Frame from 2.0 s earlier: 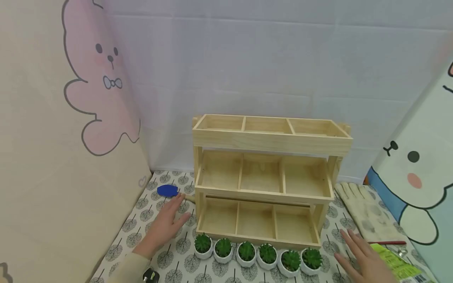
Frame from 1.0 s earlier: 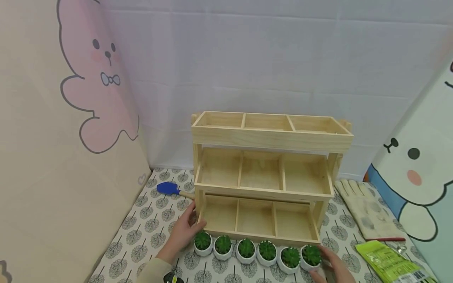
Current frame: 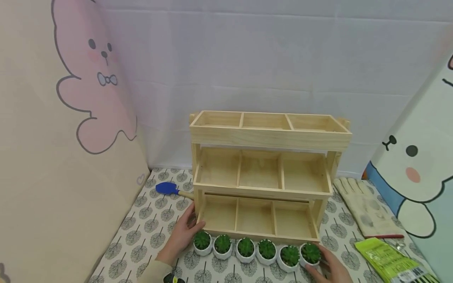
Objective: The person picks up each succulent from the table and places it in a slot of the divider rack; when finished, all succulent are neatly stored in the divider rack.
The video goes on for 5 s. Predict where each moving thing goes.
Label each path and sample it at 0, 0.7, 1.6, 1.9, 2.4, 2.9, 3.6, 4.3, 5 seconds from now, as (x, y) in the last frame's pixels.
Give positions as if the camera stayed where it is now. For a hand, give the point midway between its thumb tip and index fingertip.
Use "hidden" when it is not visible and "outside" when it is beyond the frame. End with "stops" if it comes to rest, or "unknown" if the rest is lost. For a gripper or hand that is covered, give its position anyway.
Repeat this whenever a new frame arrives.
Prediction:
succulent in white pot: (310, 255) (310, 256) (313, 251) (315, 247) (310, 234) (304, 224) (295, 220) (291, 219) (291, 220)
right hand: (304, 253) (305, 253) (310, 250) (314, 244) (310, 231) (302, 223) (294, 219) stops

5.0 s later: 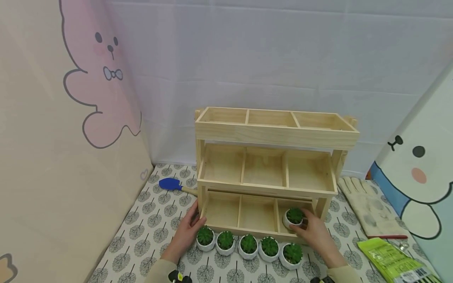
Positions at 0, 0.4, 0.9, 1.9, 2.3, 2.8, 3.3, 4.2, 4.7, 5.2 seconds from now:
succulent in white pot: (292, 255) (292, 255) (292, 255) (292, 255) (292, 255) (291, 256) (292, 256) (291, 256) (292, 255) (298, 248)
right hand: (294, 218) (294, 217) (297, 215) (305, 235) (295, 246) (287, 250) (286, 252) (287, 253) (288, 253) (293, 246)

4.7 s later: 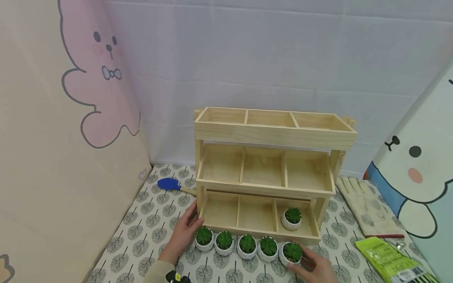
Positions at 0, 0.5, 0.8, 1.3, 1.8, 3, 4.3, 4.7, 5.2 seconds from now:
succulent in white pot: (291, 255) (296, 247) (296, 241) (289, 229) (279, 219) (258, 212) (255, 216) stops
right hand: (287, 252) (292, 245) (293, 239) (290, 228) (277, 218) (256, 211) (251, 213) (252, 212) (259, 212)

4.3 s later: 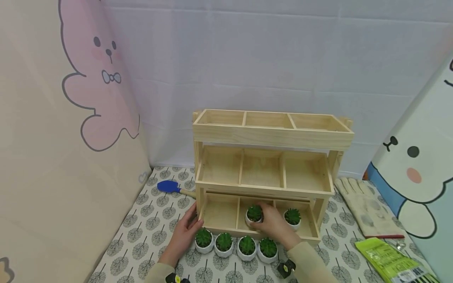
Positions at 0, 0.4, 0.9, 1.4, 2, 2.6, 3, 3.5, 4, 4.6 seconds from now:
succulent in white pot: (268, 251) (268, 251) (268, 251) (268, 251) (268, 251) (268, 250) (268, 250) (268, 251) (270, 248) (268, 237)
right hand: (250, 214) (251, 214) (258, 213) (266, 226) (268, 245) (264, 247) (264, 248) (265, 249) (266, 246) (265, 235)

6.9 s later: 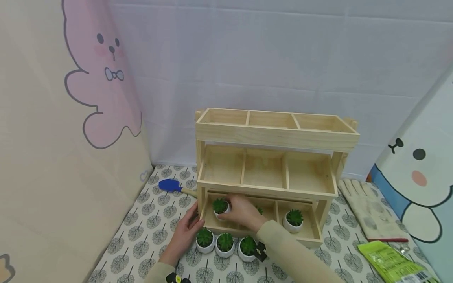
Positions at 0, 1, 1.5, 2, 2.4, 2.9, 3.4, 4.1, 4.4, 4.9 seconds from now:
right hand: (217, 208) (217, 213) (222, 216) (224, 212) (232, 210) (241, 223) (250, 243) (244, 246) stops

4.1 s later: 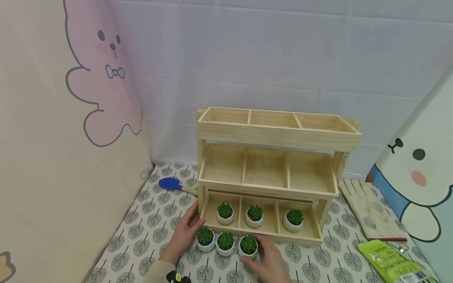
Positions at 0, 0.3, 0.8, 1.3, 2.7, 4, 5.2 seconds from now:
succulent in white pot: (248, 248) (247, 248) (248, 248) (248, 250) (251, 226) (230, 166) (220, 168)
right hand: (244, 244) (242, 245) (243, 247) (243, 247) (249, 224) (226, 166) (216, 168)

